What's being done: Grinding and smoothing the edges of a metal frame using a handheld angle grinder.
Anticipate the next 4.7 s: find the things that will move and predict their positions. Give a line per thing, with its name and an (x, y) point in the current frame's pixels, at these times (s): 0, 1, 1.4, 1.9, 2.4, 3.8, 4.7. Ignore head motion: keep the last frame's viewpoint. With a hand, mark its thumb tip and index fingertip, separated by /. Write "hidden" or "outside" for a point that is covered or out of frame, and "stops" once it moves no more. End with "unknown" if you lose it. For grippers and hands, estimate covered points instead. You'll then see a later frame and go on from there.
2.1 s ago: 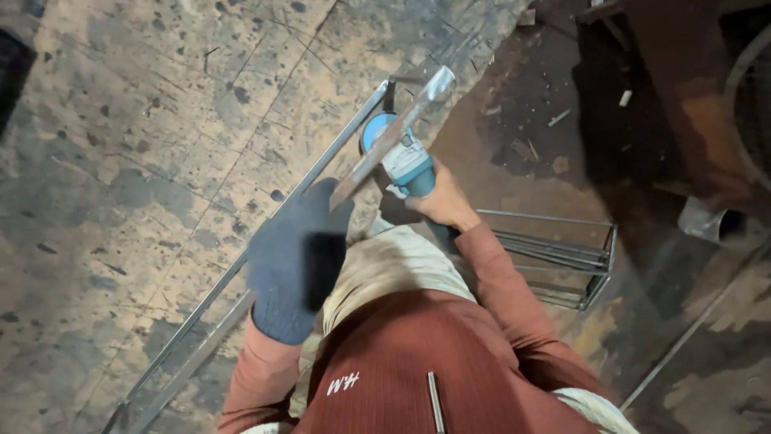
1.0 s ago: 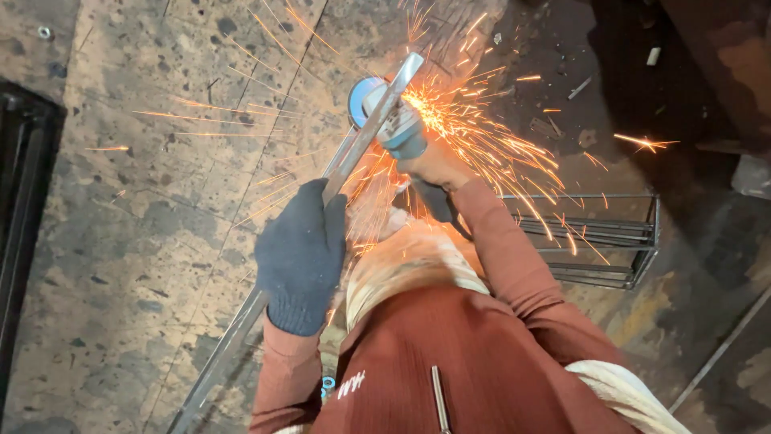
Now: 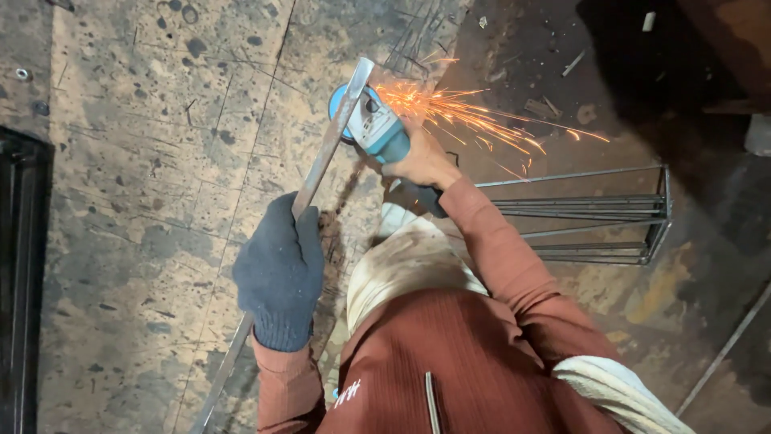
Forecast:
rectangular metal frame: (283, 247) (287, 250) (289, 253) (290, 251) (288, 251) (280, 249) (256, 243)
left hand: (306, 207)/(299, 197) (311, 207)/(306, 201) (315, 210)/(308, 200) (312, 207)/(305, 200) (309, 205)/(301, 198) (306, 201)/(297, 194) (249, 174)/(246, 177)

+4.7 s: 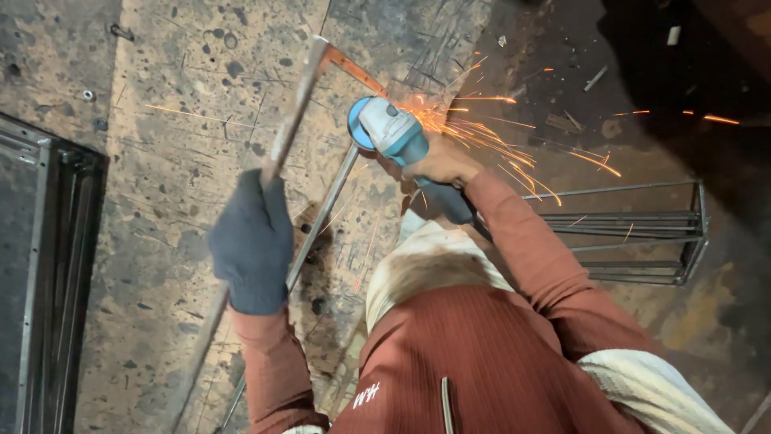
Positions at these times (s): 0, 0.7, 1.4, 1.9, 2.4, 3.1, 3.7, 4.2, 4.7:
teal angle grinder with blue disc: (400, 137) (405, 143) (393, 131) (396, 136) (397, 137) (424, 157) (447, 141) (454, 109) (446, 109)
rectangular metal frame: (277, 241) (279, 241) (262, 239) (227, 236) (223, 242) (207, 233) (191, 272) (111, 288) (161, 296)
left hand: (275, 174)/(271, 178) (302, 186)/(292, 180) (260, 164)/(254, 166) (200, 131)/(192, 138) (195, 125)/(191, 138) (195, 124)/(174, 116) (292, 191)/(284, 188) (138, 193)/(159, 206) (197, 231)/(194, 237)
right hand: (406, 176)/(411, 147) (407, 181)/(417, 139) (400, 170)/(405, 129) (403, 173)/(407, 135) (404, 173)/(409, 140) (429, 196)/(429, 165) (446, 181)/(451, 157) (452, 155)/(461, 125) (446, 154)/(453, 127)

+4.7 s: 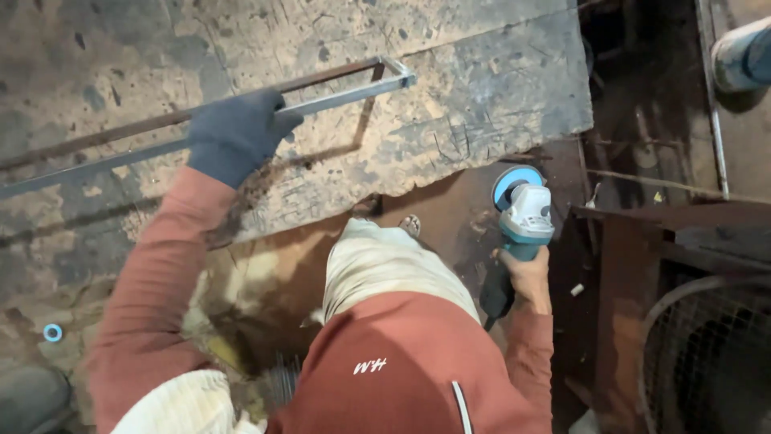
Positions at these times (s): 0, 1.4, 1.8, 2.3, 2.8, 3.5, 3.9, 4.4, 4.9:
teal angle grinder with blue disc: (525, 227) (491, 249) (490, 248) (507, 241) (507, 251) (504, 250) (500, 252) stops
rectangular metal frame: (199, 133) (266, 174) (272, 173) (276, 167) (275, 168) (277, 172) (277, 178) stops
left hand: (301, 121)/(281, 116) (390, 186)/(393, 162) (396, 185)/(394, 164) (393, 184)/(395, 164) (394, 182)/(396, 164) (396, 184)/(396, 168) (392, 190)/(397, 172) (390, 198)/(397, 175) (392, 193)/(396, 169)
right hand: (497, 252)/(514, 239) (471, 284)/(490, 244) (468, 281)/(489, 239) (481, 276)/(491, 254) (482, 290)/(490, 261) (478, 294)/(494, 254) (480, 295)/(497, 252) stops

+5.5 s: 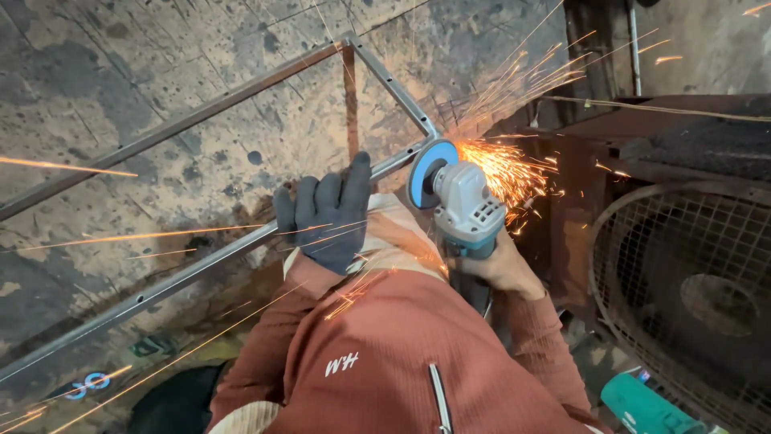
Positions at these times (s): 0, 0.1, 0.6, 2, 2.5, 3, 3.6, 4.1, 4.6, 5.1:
teal angle grinder with blue disc: (467, 215) (463, 223) (460, 223) (463, 209) (498, 187) (599, 108) (418, 109) (411, 116) (403, 120) (401, 125)
rectangular metal frame: (207, 193) (209, 196) (208, 196) (203, 195) (171, 196) (105, 199) (92, 151) (95, 139) (91, 154) (104, 150)
left hand: (357, 176)/(358, 156) (361, 178)/(359, 157) (356, 178)/(360, 159) (347, 180)/(350, 157) (337, 132)/(326, 111) (283, 96)/(251, 91) (246, 93)/(201, 59) (254, 92)/(213, 78) (248, 111)/(204, 99) (248, 104)/(201, 93)
right hand: (451, 269)/(460, 215) (452, 270)/(455, 216) (448, 269)/(459, 211) (448, 266)/(451, 214) (469, 238)/(484, 184) (513, 170)/(526, 106) (420, 155)/(397, 112) (420, 164)/(388, 119) (418, 171)/(381, 123) (415, 169)/(373, 120)

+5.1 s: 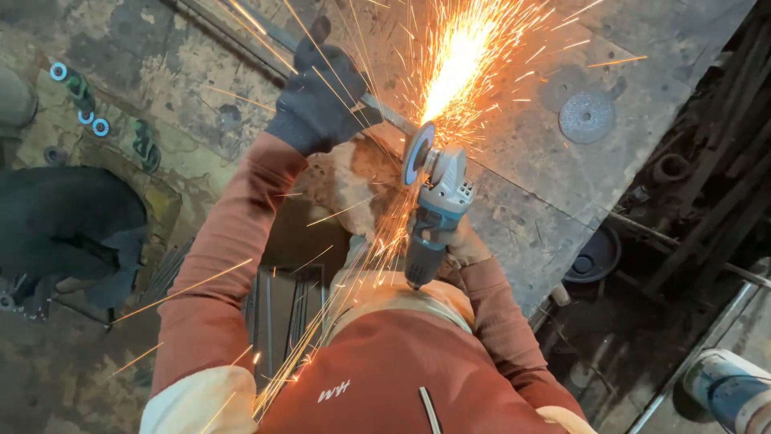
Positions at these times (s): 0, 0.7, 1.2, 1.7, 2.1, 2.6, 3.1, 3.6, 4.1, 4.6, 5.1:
teal angle grinder with blue disc: (440, 204) (441, 197) (440, 192) (442, 192) (446, 191) (450, 185) (449, 188) (440, 196) (458, 193) (471, 239) (467, 277)
rectangular metal frame: (289, 60) (288, 61) (283, 55) (285, 55) (290, 53) (296, 48) (295, 48) (295, 44) (276, 38) (306, 85) (310, 109)
left hand: (384, 113)/(364, 88) (370, 112)/(357, 89) (367, 109)/(355, 87) (372, 106)/(353, 85) (374, 107)/(360, 82) (375, 103)/(360, 79) (380, 103)/(363, 79) (393, 97)/(378, 74) (430, 95)/(403, 71) (418, 129)/(405, 112) (407, 181)/(383, 166)
right hand: (428, 236)/(423, 190) (425, 229)/(424, 175) (425, 226)/(424, 183) (425, 224)/(426, 185) (426, 220)/(430, 184) (429, 215)/(434, 182) (428, 213)/(432, 184) (419, 223)/(424, 191) (426, 213)/(436, 185) (441, 261)/(468, 238) (432, 298)/(472, 272)

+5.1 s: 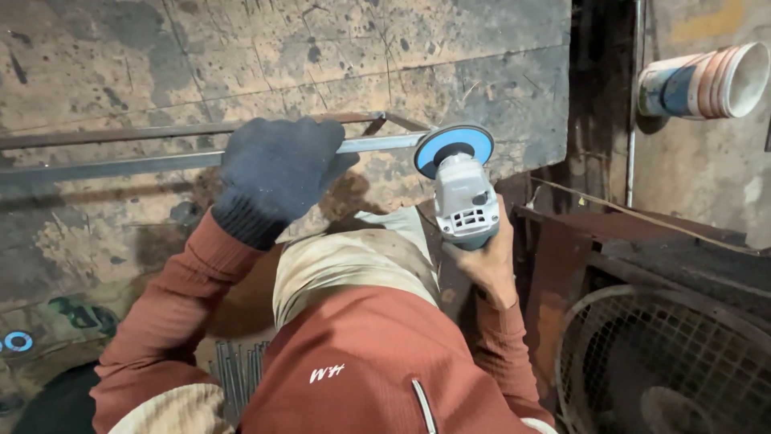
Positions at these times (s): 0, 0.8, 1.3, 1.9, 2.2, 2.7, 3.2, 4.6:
teal angle grinder with blue disc: (466, 205) (463, 215) (427, 187) (457, 163) (456, 169) (451, 205) (431, 209) (366, 133)
rectangular metal frame: (205, 149) (176, 116) (174, 98) (163, 100) (161, 90) (183, 68) (187, 71) (146, 39)
left hand: (350, 158)/(319, 154) (333, 167)/(315, 163) (337, 164)/(318, 160) (332, 165)/(309, 164) (335, 164)/(308, 166) (334, 145)/(313, 140) (337, 128)/(308, 137) (336, 86)/(301, 65)
right hand: (443, 242)/(469, 198) (450, 250)/(467, 208) (431, 226)/(444, 184) (461, 193)/(458, 166) (463, 201)/(456, 176) (440, 251)/(443, 205) (423, 251)/(425, 210) (356, 170)/(376, 129)

